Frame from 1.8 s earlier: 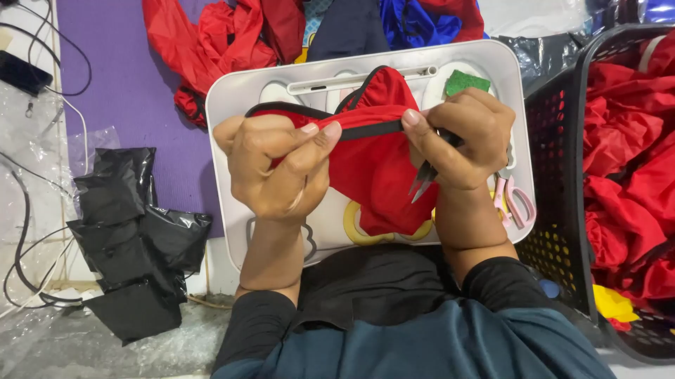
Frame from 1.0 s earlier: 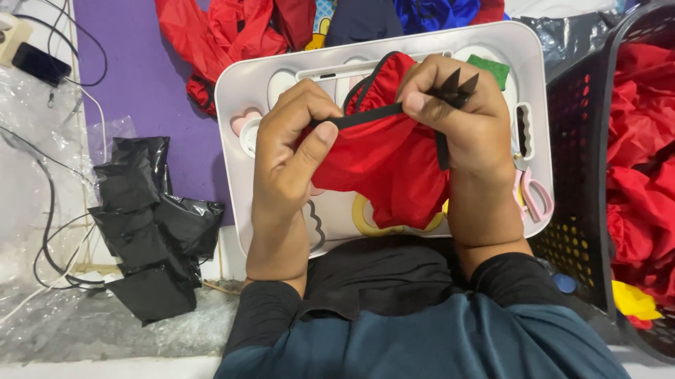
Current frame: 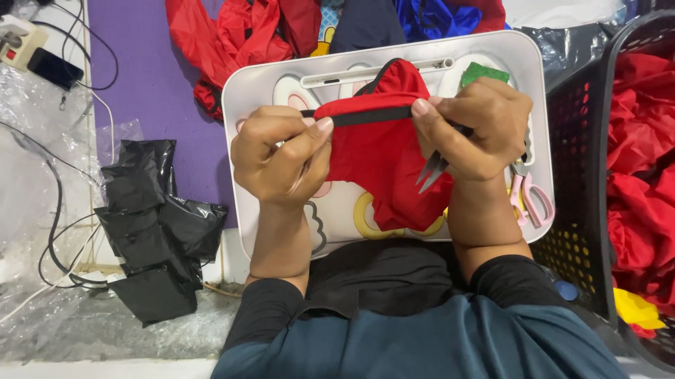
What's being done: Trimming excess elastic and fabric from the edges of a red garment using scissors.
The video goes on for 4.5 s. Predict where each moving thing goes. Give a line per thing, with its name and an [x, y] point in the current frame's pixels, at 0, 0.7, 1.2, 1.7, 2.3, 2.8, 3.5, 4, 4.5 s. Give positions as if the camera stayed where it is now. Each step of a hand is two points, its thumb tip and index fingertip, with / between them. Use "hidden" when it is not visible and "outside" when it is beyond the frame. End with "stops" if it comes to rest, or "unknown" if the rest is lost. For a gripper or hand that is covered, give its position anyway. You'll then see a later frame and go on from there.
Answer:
red garment with black elastic trim: [380, 156] [381, 155] [388, 154] [390, 167] [386, 162] [377, 159] stops
black thread snips: [437, 165] [440, 164] [441, 112] [426, 139] [442, 119] [428, 158] [452, 127] [461, 100] [474, 91]
left hand: [321, 111]/[324, 128] [326, 100]/[323, 105] [336, 92]/[347, 95] [359, 113]/[365, 123] [342, 108]/[351, 116] [319, 101]/[321, 112] [355, 108]/[351, 105] [335, 110]/[352, 121] [305, 107]/[312, 129]
right hand: [424, 89]/[424, 105] [433, 91]/[425, 111] [407, 80]/[403, 83] [411, 103]/[385, 106] [384, 104]/[388, 100] [414, 90]/[405, 100] [412, 105]/[417, 105] [418, 93]/[420, 109] [430, 83]/[433, 104]

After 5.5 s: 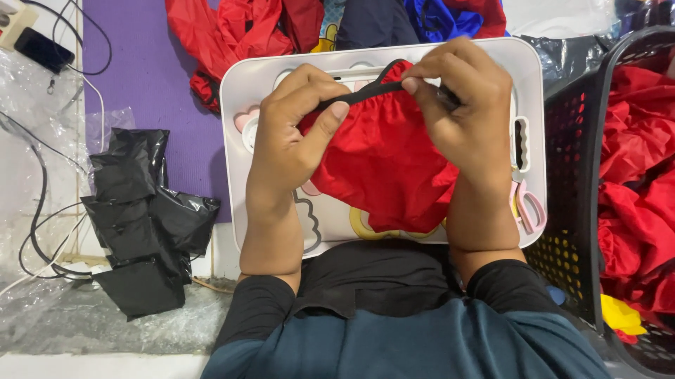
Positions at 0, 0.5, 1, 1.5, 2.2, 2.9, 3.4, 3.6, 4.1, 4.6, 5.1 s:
red garment with black elastic trim: [384, 156] [388, 158] [375, 155] [367, 152] [362, 153] [364, 153] [367, 162] [371, 156] [371, 149] [362, 144] [361, 150]
black thread snips: [449, 97] [431, 135] [467, 156] [474, 141] [478, 93] [483, 101] [434, 138] [437, 127] [470, 164] [477, 161] [483, 105]
left hand: [345, 101]/[353, 98] [363, 122]/[371, 101] [313, 105]/[310, 130] [306, 85]/[320, 83] [298, 95]/[299, 123] [321, 115]/[319, 132] [355, 119]/[352, 132] [349, 128]/[359, 121] [331, 102]/[327, 126] [314, 97]/[322, 115] [330, 110]/[329, 135]
right hand: [410, 72]/[410, 79] [415, 76]/[418, 89] [464, 82]/[461, 101] [451, 88]/[448, 91] [440, 93]/[434, 101] [440, 94]/[438, 106] [373, 129]/[383, 107] [387, 98]/[406, 99] [469, 89]/[473, 113] [473, 84]/[479, 107] [437, 95]/[440, 111]

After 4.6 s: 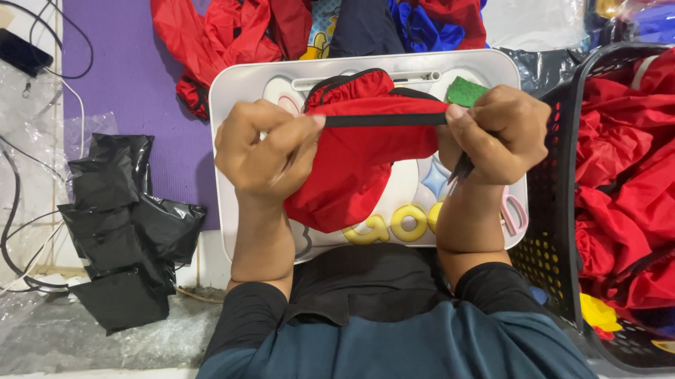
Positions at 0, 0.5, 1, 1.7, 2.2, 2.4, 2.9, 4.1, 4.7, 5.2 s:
red garment with black elastic trim: [353, 149] [353, 155] [349, 152] [343, 149] [346, 154] [352, 146] [364, 140] [358, 151] [349, 153] [344, 157]
black thread snips: [463, 165] [468, 112] [488, 94] [458, 137] [439, 127] [437, 141] [457, 155] [450, 124] [465, 101] [437, 131]
left hand: [306, 103]/[315, 121] [323, 115]/[321, 140] [306, 115]/[302, 136] [324, 117]/[328, 132] [349, 131]/[345, 124] [335, 115]/[328, 124] [337, 113]/[325, 140] [364, 132]/[368, 113] [342, 121]/[352, 121] [351, 124]/[364, 114]
right hand: [458, 92]/[464, 114] [425, 102]/[428, 117] [442, 91]/[443, 103] [414, 117]/[418, 90] [379, 106]/[391, 105] [411, 84]/[428, 98] [450, 87]/[448, 103] [409, 108]/[404, 103] [420, 102]/[405, 97] [380, 122]/[384, 102]

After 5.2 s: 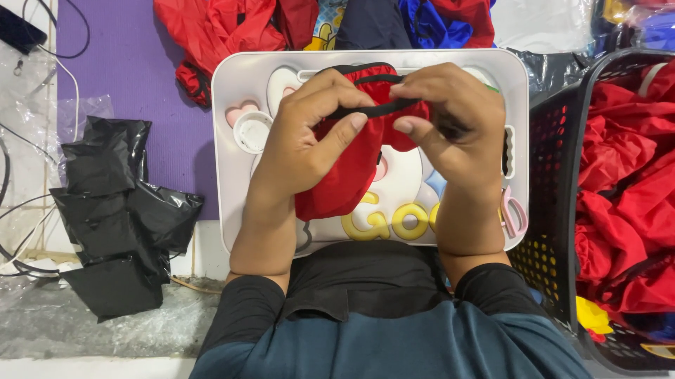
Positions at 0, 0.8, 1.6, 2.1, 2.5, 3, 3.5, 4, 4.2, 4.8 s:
red garment with black elastic trim: [353, 149] [361, 132] [355, 146] [361, 131] [358, 133] [358, 135] [358, 155] [359, 143] [364, 141] [361, 155]
black thread snips: [451, 127] [494, 95] [426, 130] [457, 158] [468, 160] [471, 160] [461, 116] [492, 102] [491, 103] [441, 132]
left hand: [363, 116]/[376, 106] [331, 95]/[325, 122] [358, 119]/[374, 102] [326, 92]/[328, 120] [317, 95]/[315, 126] [322, 97]/[321, 122] [372, 133]/[363, 112] [336, 106]/[333, 128] [348, 114]/[339, 127] [368, 121]/[373, 120]
right hand: [393, 116]/[398, 95] [442, 78]/[450, 80] [395, 89]/[406, 92] [463, 82]/[459, 104] [472, 88]/[468, 112] [475, 88]/[474, 104] [424, 90]/[427, 94] [450, 93]/[451, 95] [448, 91]/[450, 94] [386, 128]/[385, 100]

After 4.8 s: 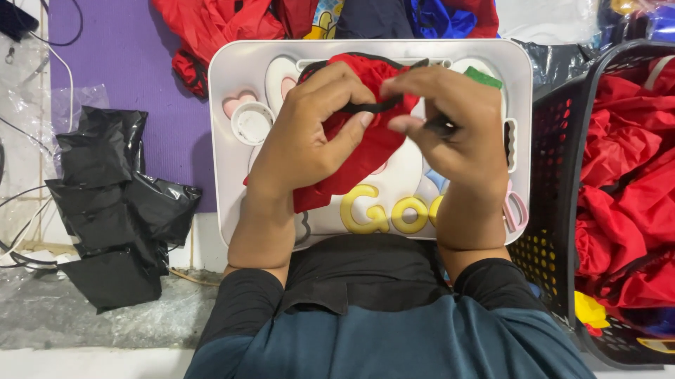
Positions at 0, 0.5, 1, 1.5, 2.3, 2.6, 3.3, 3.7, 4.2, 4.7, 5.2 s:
red garment with black elastic trim: [361, 149] [363, 136] [367, 135] [367, 130] [373, 126] [374, 120] [363, 118] [366, 120] [350, 139] [368, 166] [370, 157]
black thread snips: [443, 125] [454, 106] [461, 103] [495, 89] [503, 106] [480, 149] [484, 150] [479, 148] [443, 155] [445, 109] [446, 89]
left hand: [368, 114]/[373, 113] [347, 103]/[350, 113] [344, 109]/[360, 69] [349, 106]/[350, 91] [352, 89]/[342, 94] [315, 79]/[321, 103] [288, 85]/[299, 113] [318, 90]/[320, 114] [326, 87]/[343, 111] [399, 109]/[379, 118] [386, 113]/[373, 89]
right hand: [386, 122]/[385, 92] [409, 90]/[408, 93] [411, 85]/[411, 88] [444, 68]/[447, 74] [438, 75]/[451, 81] [433, 81]/[447, 95] [447, 82]/[456, 106] [448, 73]/[459, 105] [386, 124]/[408, 98] [406, 89]/[408, 103] [400, 94]/[393, 96]

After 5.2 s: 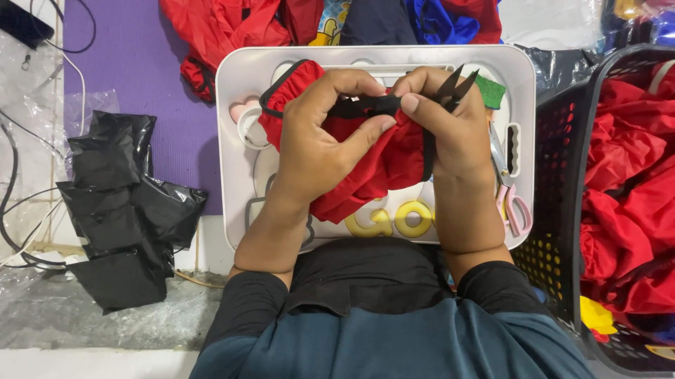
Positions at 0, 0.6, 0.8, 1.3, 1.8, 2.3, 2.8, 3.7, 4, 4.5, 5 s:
red garment with black elastic trim: [374, 160] [372, 153] [369, 153] [356, 143] [356, 147] [360, 147] [361, 147] [365, 150] [364, 150] [363, 145] [363, 144]
black thread snips: [449, 94] [444, 95] [439, 100] [431, 87] [393, 108] [390, 107] [391, 107] [395, 107] [404, 102] [407, 92] [421, 89]
left hand: [390, 116]/[378, 93] [380, 110]/[361, 90] [373, 103]/[336, 95] [355, 92]/[326, 90] [352, 95]/[330, 104] [351, 101]/[333, 113] [353, 102]/[334, 117] [356, 104]/[340, 120] [354, 104]/[337, 121] [358, 97]/[325, 107] [359, 96]/[322, 96]
right hand: [404, 98]/[398, 101] [395, 97]/[389, 99] [388, 91]/[405, 84] [422, 102]/[426, 71] [385, 125]/[391, 94] [386, 124]/[387, 99] [390, 124]/[388, 99] [392, 122]/[397, 100] [402, 118]/[405, 97] [408, 108]/[408, 88] [423, 99]/[419, 76]

